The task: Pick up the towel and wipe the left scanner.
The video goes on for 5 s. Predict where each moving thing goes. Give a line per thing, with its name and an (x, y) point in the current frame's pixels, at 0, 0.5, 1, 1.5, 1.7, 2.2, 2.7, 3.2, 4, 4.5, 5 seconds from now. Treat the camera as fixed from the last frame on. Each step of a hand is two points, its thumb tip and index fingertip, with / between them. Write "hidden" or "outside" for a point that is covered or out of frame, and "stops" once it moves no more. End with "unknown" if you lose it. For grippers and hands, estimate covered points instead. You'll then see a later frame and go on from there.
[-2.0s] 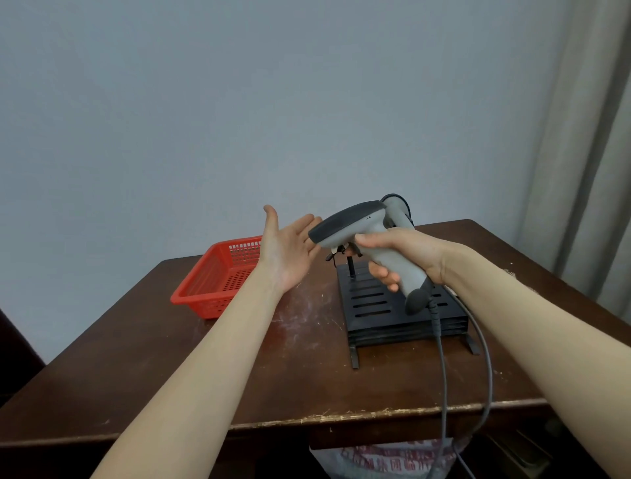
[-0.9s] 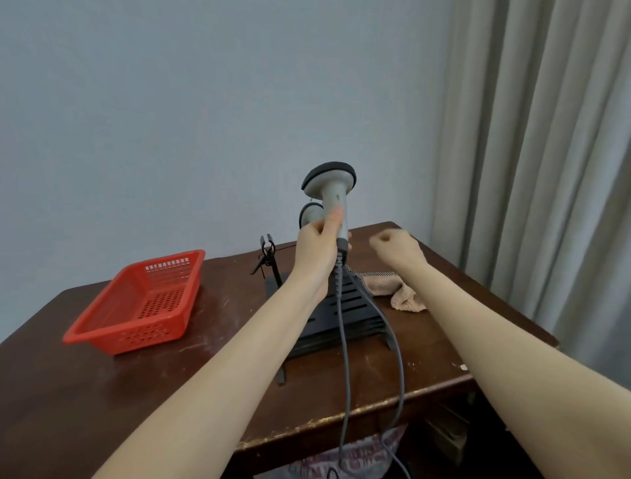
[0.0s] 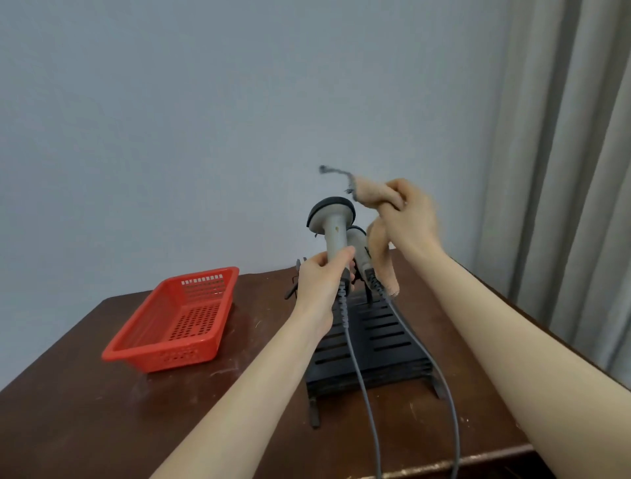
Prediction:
gray corded barcode scanner: (335, 229) (320, 232) (327, 250) (320, 263) (323, 256) (325, 260) (314, 240) (312, 240) (312, 243) (310, 250) (310, 252)
peach towel with checkered trim: (377, 225) (352, 273) (351, 261) (351, 278) (352, 270) (353, 272) (350, 292) (347, 292) (358, 284) (338, 272) (338, 276)
left hand: (354, 249)/(354, 263) (354, 270)/(346, 264) (358, 264)/(350, 264) (348, 262)/(343, 267) (347, 262)/(346, 272) (348, 267)/(345, 276) (343, 267)/(338, 254) (338, 263)/(336, 251) (331, 267)/(331, 278) (311, 265)/(321, 268) (295, 263)/(317, 268)
right hand: (384, 204)/(373, 194) (337, 240)/(322, 246) (340, 226)/(316, 220) (332, 240)/(308, 238) (340, 235)/(313, 228) (341, 237)/(315, 230) (328, 261)/(303, 262) (321, 269)/(301, 268) (334, 247)/(328, 252) (333, 236)/(310, 222) (324, 234)/(306, 223)

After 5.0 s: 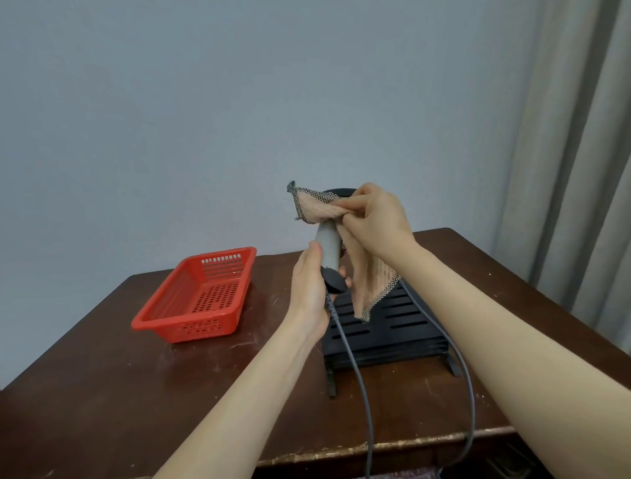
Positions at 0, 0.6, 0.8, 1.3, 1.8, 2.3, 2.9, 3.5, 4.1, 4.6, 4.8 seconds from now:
gray corded barcode scanner: (328, 230) (320, 216) (320, 233) (317, 238) (316, 226) (318, 219) (312, 225) (315, 222) (308, 233) (311, 226) (313, 237)
peach towel with checkered trim: (359, 251) (348, 267) (353, 253) (350, 265) (352, 285) (351, 271) (348, 245) (350, 266) (352, 272) (357, 285) (357, 274)
left hand: (314, 240)/(335, 246) (302, 238)/(332, 244) (301, 234)/(330, 242) (304, 239)/(334, 248) (310, 248)/(331, 251) (301, 231)/(331, 238) (310, 241)/(325, 250) (306, 242)/(329, 249) (311, 245)/(331, 250) (316, 250)/(331, 248) (312, 243)/(335, 250)
right hand: (343, 213)/(325, 201) (335, 233)/(316, 230) (346, 219)/(324, 206) (338, 230)/(315, 225) (331, 260)/(309, 255) (335, 250)/(311, 246) (349, 218)/(332, 202) (341, 219)/(335, 212) (337, 224)/(329, 221) (336, 256)/(324, 261) (344, 222)/(326, 218)

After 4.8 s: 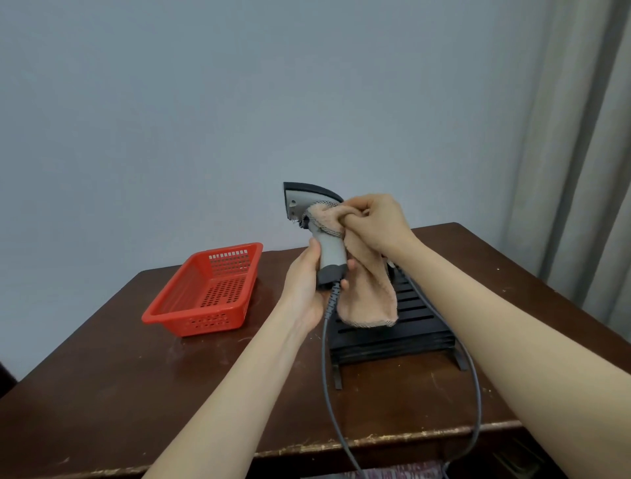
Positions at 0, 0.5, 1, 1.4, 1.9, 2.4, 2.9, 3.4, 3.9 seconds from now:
gray corded barcode scanner: (318, 232) (323, 225) (318, 223) (314, 220) (311, 224) (316, 225) (315, 221) (315, 213) (322, 229)
peach towel with checkered trim: (363, 269) (366, 281) (365, 282) (355, 242) (355, 288) (355, 289) (355, 283) (352, 261) (362, 264)
left hand: (317, 237)/(340, 245) (328, 247)/(344, 245) (312, 234)/(336, 247) (309, 233)/(332, 242) (304, 242)/(324, 248) (299, 235)/(331, 249) (309, 239)/(329, 240) (309, 227)/(336, 235) (316, 223)/(340, 236)
right hand: (349, 217)/(331, 213) (342, 240)/(331, 247) (345, 252)/(338, 261) (353, 203)/(345, 195) (331, 237)/(317, 241) (329, 256)/(317, 261) (327, 251)/(313, 255) (335, 233)/(324, 231) (339, 223)/(326, 213)

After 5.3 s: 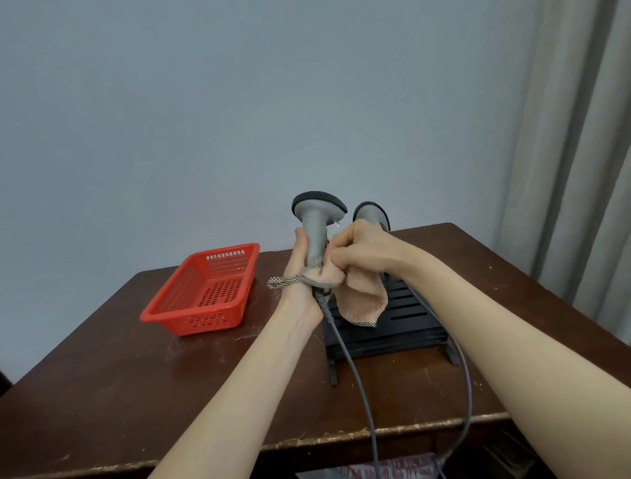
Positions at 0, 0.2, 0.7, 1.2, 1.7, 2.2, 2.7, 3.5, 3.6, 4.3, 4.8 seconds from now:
gray corded barcode scanner: (314, 227) (306, 227) (311, 228) (303, 214) (292, 226) (309, 241) (303, 252) (309, 266) (310, 266) (315, 265) (310, 262)
peach towel with checkered trim: (357, 286) (372, 274) (348, 288) (373, 287) (364, 273) (357, 258) (365, 280) (359, 291) (358, 290) (359, 290) (350, 285)
left hand: (301, 223)/(340, 239) (298, 225)/(323, 239) (291, 226)/(334, 239) (304, 218)/(319, 229) (296, 244)/(307, 238) (307, 243)/(323, 250) (301, 259)/(322, 257) (296, 256)/(327, 276) (300, 256)/(331, 275) (305, 255)/(334, 279) (299, 250)/(329, 275)
right hand: (337, 263)/(338, 272) (351, 222)/(336, 222) (330, 251)/(315, 258) (353, 227)/(344, 226) (364, 231)/(362, 221) (359, 212)/(361, 200) (354, 224)/(355, 218) (343, 232)/(329, 218) (336, 229)/(324, 223) (325, 225)/(312, 222) (319, 218)/(307, 213)

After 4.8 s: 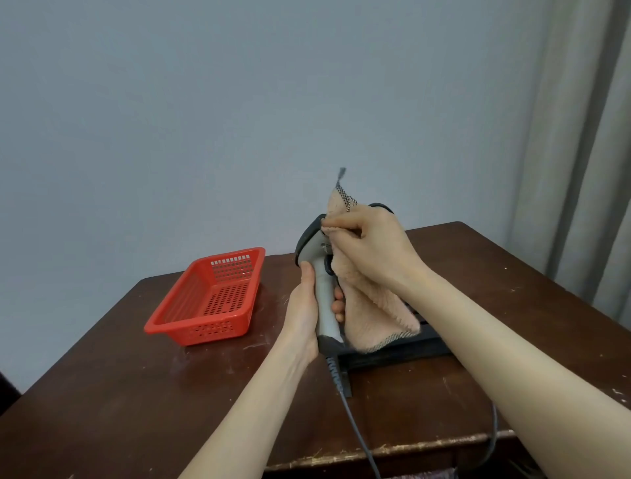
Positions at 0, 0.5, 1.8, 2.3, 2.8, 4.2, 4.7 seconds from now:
gray corded barcode scanner: (320, 269) (307, 266) (318, 265) (316, 266) (321, 265) (308, 266) (308, 266)
peach towel with checkered trim: (365, 294) (354, 283) (362, 273) (365, 254) (365, 262) (352, 266) (358, 268)
left hand: (309, 257)/(340, 282) (292, 257)/(328, 280) (306, 253)/(334, 280) (303, 253)/(334, 275) (309, 252)/(339, 275) (293, 253)/(328, 279) (292, 253)/(327, 277)
right hand: (330, 223)/(316, 218) (351, 225)/(358, 210) (337, 215)/(339, 219) (367, 198)/(366, 199) (349, 203)/(345, 206) (346, 218)/(340, 220) (337, 226)/(328, 230)

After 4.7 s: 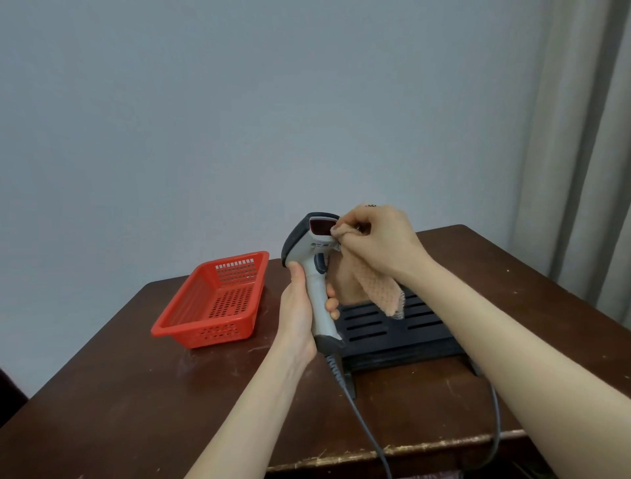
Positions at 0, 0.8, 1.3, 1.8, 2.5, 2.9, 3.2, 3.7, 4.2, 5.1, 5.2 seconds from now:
gray corded barcode scanner: (312, 269) (329, 279) (324, 275) (325, 275) (328, 274) (322, 273) (322, 272) (326, 273) (323, 270) (318, 271) (318, 271)
peach towel with checkered trim: (361, 271) (353, 273) (348, 267) (368, 271) (352, 266) (372, 265) (350, 274) (362, 266) (363, 265) (359, 272) (350, 270)
left hand: (296, 256)/(330, 279) (318, 263)/(351, 279) (316, 265)/(347, 276) (312, 264)/(343, 286) (316, 261)/(346, 277) (310, 261)/(339, 281) (311, 262)/(344, 275) (315, 262)/(347, 282) (307, 260)/(343, 279) (306, 257)/(339, 282) (308, 257)/(341, 269)
right hand: (339, 229)/(331, 234) (335, 228)/(321, 226) (323, 217)/(320, 219) (353, 219)/(357, 226) (322, 214)/(322, 215) (363, 230)/(359, 235) (340, 234)/(335, 235) (338, 210)/(335, 213) (347, 212)/(349, 213) (338, 221)/(334, 231) (329, 221)/(322, 228)

